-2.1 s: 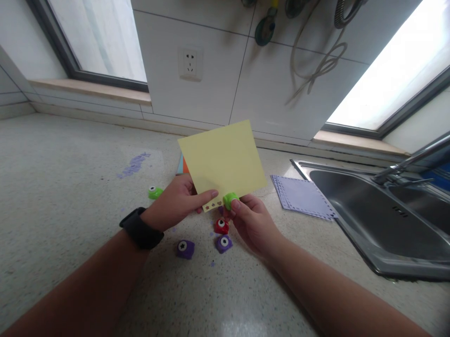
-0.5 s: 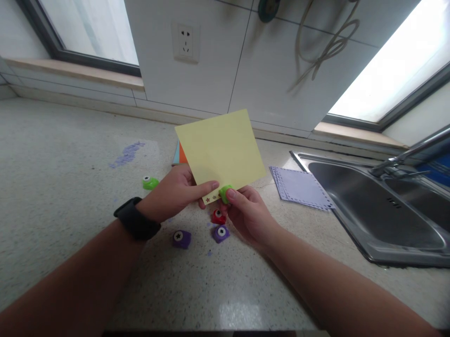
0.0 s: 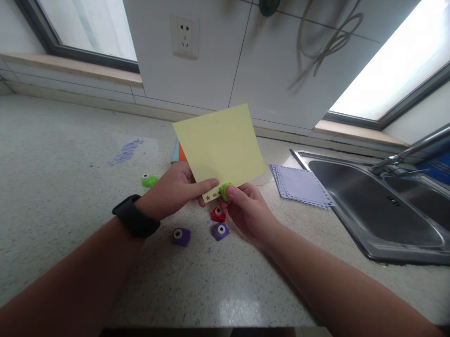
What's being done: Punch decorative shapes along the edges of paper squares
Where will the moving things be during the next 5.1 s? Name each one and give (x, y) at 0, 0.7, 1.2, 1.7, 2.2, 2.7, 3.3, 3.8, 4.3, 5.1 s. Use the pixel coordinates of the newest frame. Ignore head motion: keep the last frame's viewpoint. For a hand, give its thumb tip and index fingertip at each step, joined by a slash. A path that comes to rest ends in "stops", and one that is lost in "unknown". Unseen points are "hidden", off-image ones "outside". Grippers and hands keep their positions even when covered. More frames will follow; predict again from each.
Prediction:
yellow paper square: (220, 149) (219, 149) (218, 149) (218, 148) (216, 147) (214, 149) (215, 150) (203, 152) (210, 145) (208, 150)
green craft punch: (226, 191) (226, 192) (226, 192) (227, 192) (225, 191) (224, 191) (225, 190) (231, 186) (236, 188) (236, 213)
left hand: (223, 184)/(221, 187) (223, 184)/(220, 188) (224, 184)/(222, 189) (223, 184)/(221, 184) (223, 184)/(221, 186) (224, 184)/(225, 178) (222, 182)/(220, 183) (219, 177)/(219, 174) (210, 166)/(213, 171) (201, 168)/(212, 161)
right hand: (227, 187)/(222, 198) (227, 186)/(222, 197) (227, 185)/(224, 199) (226, 186)/(224, 199) (227, 184)/(224, 196) (224, 187)/(219, 189) (224, 187)/(217, 188) (234, 180)/(225, 185) (234, 180)/(230, 189) (244, 184)/(239, 190)

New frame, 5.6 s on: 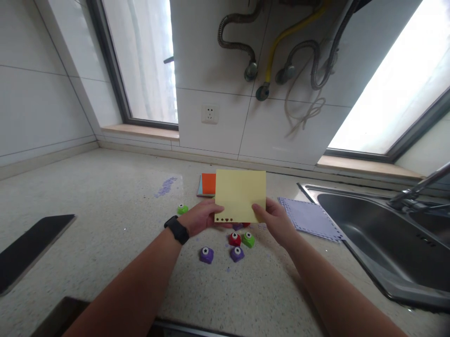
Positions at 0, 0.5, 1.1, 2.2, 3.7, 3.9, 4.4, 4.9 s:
yellow paper square: (240, 196) (247, 192) (244, 192) (240, 199) (193, 205) (190, 203) (188, 198) (181, 191)
red craft punch: (234, 239) (234, 239) (234, 239) (234, 239) (234, 239) (234, 239) (231, 241) (222, 241)
purple craft punch: (206, 255) (206, 255) (206, 255) (206, 255) (206, 255) (206, 255) (206, 255) (198, 251)
purple craft punch: (236, 254) (236, 254) (236, 254) (236, 254) (236, 254) (236, 254) (235, 255) (225, 258)
left hand: (226, 210)/(234, 204) (227, 204)/(232, 203) (225, 204)/(222, 204) (214, 194)/(222, 200) (189, 213)/(191, 209) (187, 212)/(189, 207) (183, 209)/(188, 204) (178, 202)/(182, 197)
right hand: (254, 205)/(249, 201) (261, 201)/(257, 199) (261, 202)/(256, 200) (263, 199)/(262, 195) (252, 212)/(248, 211) (246, 226)/(241, 225) (222, 287)/(226, 235) (192, 263)/(197, 244)

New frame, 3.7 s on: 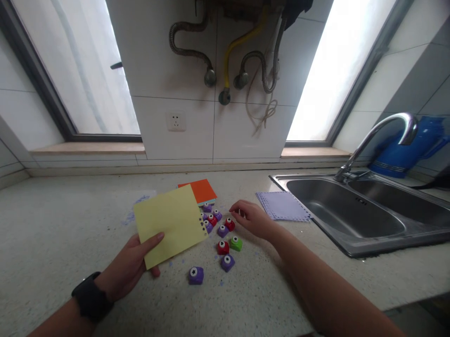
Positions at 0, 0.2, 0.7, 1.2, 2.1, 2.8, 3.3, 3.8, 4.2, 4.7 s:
yellow paper square: (170, 224) (167, 223) (164, 218) (153, 212) (156, 212) (160, 216) (170, 225) stops
red craft punch: (223, 247) (223, 247) (218, 251) (209, 255) (191, 262) stops
purple craft punch: (195, 275) (195, 275) (195, 275) (184, 275) stops
purple craft punch: (227, 263) (227, 263) (224, 266) (214, 272) (196, 284) stops
purple craft punch: (223, 230) (223, 230) (223, 230) (223, 230) hidden (208, 224) (211, 209) (211, 212) (208, 215) (207, 220)
left hand: (167, 235)/(169, 229) (164, 234)/(166, 227) (159, 232)/(164, 224) (151, 226)/(156, 218) (153, 225)/(157, 218) (157, 228)/(161, 222) (165, 237)/(170, 233) (163, 237)/(168, 230) stops
right hand: (234, 215)/(230, 215) (230, 232)/(225, 232) (216, 307)/(212, 248) (179, 292)/(181, 267) (205, 224)/(204, 220) (205, 229)/(209, 224) (212, 209)/(209, 203) (209, 212)/(209, 208) (206, 218)/(208, 213) (203, 224)/(201, 218)

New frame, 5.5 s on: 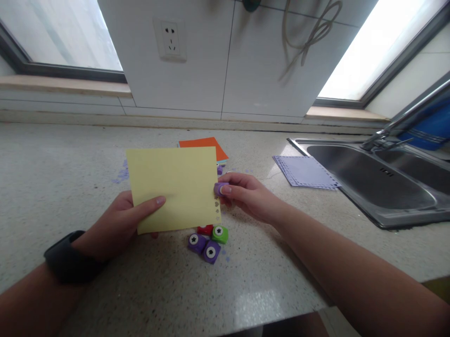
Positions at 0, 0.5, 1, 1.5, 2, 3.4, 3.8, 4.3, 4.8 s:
right hand: (220, 189)/(216, 191) (220, 187)/(217, 188) (220, 185)/(218, 182) (218, 188)/(214, 176) (217, 196)/(214, 189) (215, 192)/(212, 195) stops

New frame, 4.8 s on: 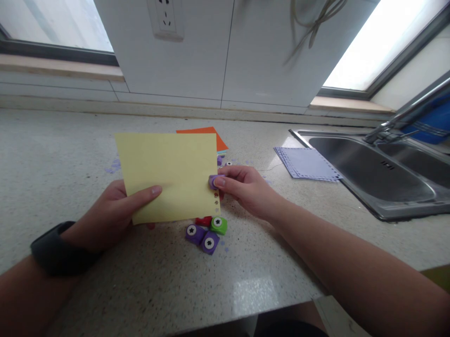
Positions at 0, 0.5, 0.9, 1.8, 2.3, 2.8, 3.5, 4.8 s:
yellow paper square: (171, 177) (171, 177) (171, 177) (171, 177) (171, 177) (172, 177) (172, 176) (192, 190)
purple craft punch: (215, 182) (215, 183) (215, 184) (215, 183) (216, 184) (218, 184) (231, 167) hidden
left hand: (162, 192)/(167, 185) (163, 191)/(167, 183) (161, 192)/(166, 183) (162, 190)/(168, 183) (164, 190)/(169, 183) (165, 191)/(169, 183) (162, 190)/(169, 181) (160, 190)/(167, 174)
right hand: (213, 181)/(210, 184) (211, 182)/(212, 187) (211, 183)/(214, 188) (210, 183)/(215, 185) (211, 185)/(218, 186) (211, 187)/(221, 184) (231, 160)/(231, 169) (226, 194)/(225, 198)

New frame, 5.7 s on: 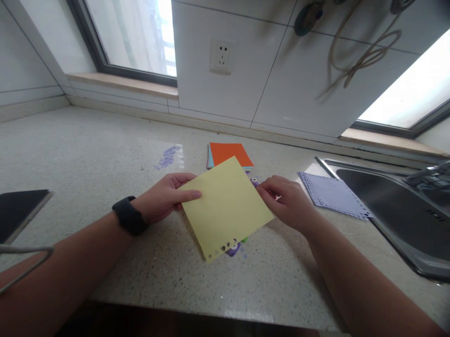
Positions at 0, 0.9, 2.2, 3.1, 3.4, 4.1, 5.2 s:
yellow paper square: (225, 206) (221, 204) (208, 169) (200, 161) (204, 164) (205, 165) (208, 167)
left hand: (203, 195)/(206, 187) (201, 194)/(210, 193) (193, 177)/(198, 165) (194, 176)/(193, 160) (195, 177)/(195, 162) (194, 176)/(195, 163) (197, 178)/(198, 165)
right hand: (258, 191)/(255, 196) (253, 190)/(252, 195) (256, 187)/(248, 178) (241, 189)/(234, 179) (247, 185)/(242, 182) (255, 199)/(256, 205) (244, 187)/(246, 187)

